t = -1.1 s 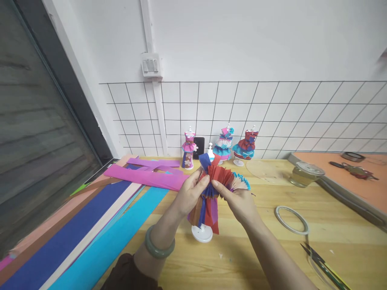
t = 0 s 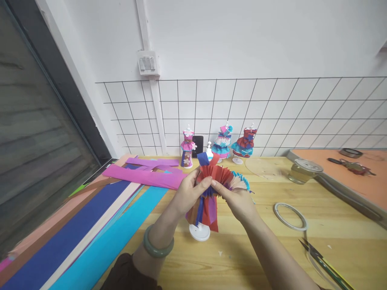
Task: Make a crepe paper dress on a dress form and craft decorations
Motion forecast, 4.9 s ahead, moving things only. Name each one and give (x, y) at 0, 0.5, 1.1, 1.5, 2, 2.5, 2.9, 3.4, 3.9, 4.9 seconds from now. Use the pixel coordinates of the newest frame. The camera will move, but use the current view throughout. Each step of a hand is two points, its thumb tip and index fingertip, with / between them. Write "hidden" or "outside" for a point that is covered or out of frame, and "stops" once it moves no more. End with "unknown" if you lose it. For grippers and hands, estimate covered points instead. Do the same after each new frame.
white dress form with red, blue and purple crepe paper dress: (204, 197) (204, 202) (206, 213) (205, 213) (205, 207) (203, 196) stops
left hand: (212, 177)/(215, 165) (208, 175)/(213, 166) (202, 176)/(212, 176) (201, 176)/(211, 176) (205, 175)/(215, 171) (211, 180)/(211, 168) (212, 181)/(210, 166) (205, 174)/(209, 164) (210, 178)/(210, 164) (210, 178)/(212, 165)
right hand: (212, 180)/(207, 173) (214, 178)/(210, 173) (215, 180)/(208, 174) (215, 180)/(207, 174) (214, 180)/(208, 175) (210, 180)/(209, 179) (208, 180)/(210, 183) (210, 179)/(208, 177) (209, 179)/(207, 177) (211, 179)/(210, 179)

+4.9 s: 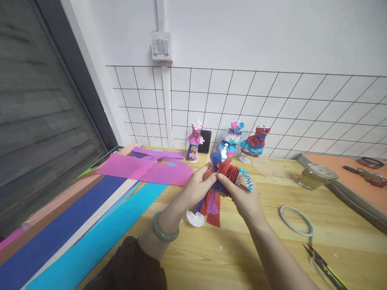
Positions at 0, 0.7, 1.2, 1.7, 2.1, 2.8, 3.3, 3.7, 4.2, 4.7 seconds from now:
left hand: (220, 173)/(223, 161) (219, 172)/(223, 166) (216, 170)/(223, 166) (218, 175)/(223, 161) (219, 174)/(213, 156) (217, 174)/(215, 162) (218, 176)/(209, 159) (220, 178)/(213, 162) (217, 177)/(216, 167) (218, 179)/(219, 168)
right hand: (220, 175)/(219, 174) (217, 177)/(219, 181) (219, 177)/(217, 175) (221, 175)/(220, 175) (224, 173)/(220, 172) (224, 174)/(219, 172) (224, 172)/(221, 173) (224, 173)/(223, 172) (224, 174)/(226, 179) (225, 173)/(228, 176)

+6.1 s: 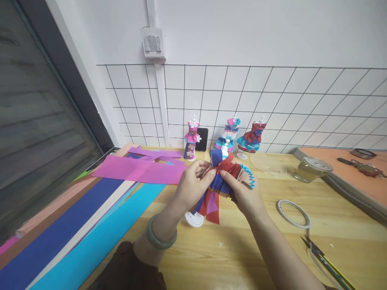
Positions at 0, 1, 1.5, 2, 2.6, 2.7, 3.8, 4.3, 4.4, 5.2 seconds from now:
left hand: (216, 172)/(213, 168) (220, 177)/(213, 166) (216, 173)/(212, 165) (211, 169)/(208, 163) (212, 169)/(211, 163) (212, 169)/(211, 163) (216, 173)/(215, 168) (216, 173)/(212, 166) (216, 173)/(212, 166) (221, 177)/(216, 166)
right hand: (224, 171)/(225, 167) (223, 172)/(232, 165) (221, 174)/(230, 164) (221, 175)/(225, 164) (221, 175)/(227, 161) (221, 175)/(228, 160) (223, 174)/(232, 156) stops

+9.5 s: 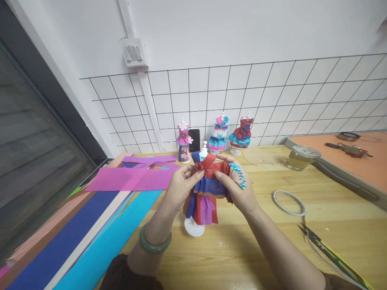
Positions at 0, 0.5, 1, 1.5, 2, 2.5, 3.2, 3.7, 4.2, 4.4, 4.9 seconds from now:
left hand: (204, 172)/(204, 167) (204, 172)/(204, 169) (208, 175)/(207, 169) (207, 176)/(206, 168) (207, 176)/(205, 169) (201, 171)/(201, 164) (205, 174)/(202, 167) (208, 178)/(205, 170) (208, 178)/(208, 172) (206, 177)/(206, 170) (203, 176)/(204, 168)
right hand: (217, 172)/(218, 157) (213, 175)/(216, 157) (213, 176)/(219, 155) (213, 176)/(219, 154) (212, 176)/(218, 155) (213, 176)/(218, 154) (208, 177)/(213, 156) (209, 176)/(214, 155) unknown

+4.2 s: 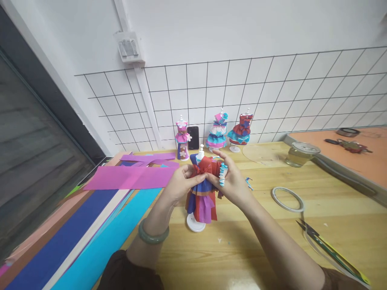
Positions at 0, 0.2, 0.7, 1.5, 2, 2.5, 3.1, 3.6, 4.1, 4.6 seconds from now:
pleated multicolor crepe paper ruffle: (212, 172) (212, 171) (210, 172) (209, 173) (208, 172) (208, 173) (209, 175) (209, 175) stops
left hand: (206, 176)/(206, 169) (204, 174)/(204, 167) (201, 173)/(202, 165) (200, 176)/(201, 170) (199, 176)/(198, 170) (201, 177)/(202, 169) (202, 179)/(204, 174) (202, 178)/(204, 174) (202, 178)/(203, 173) (198, 177)/(200, 173)

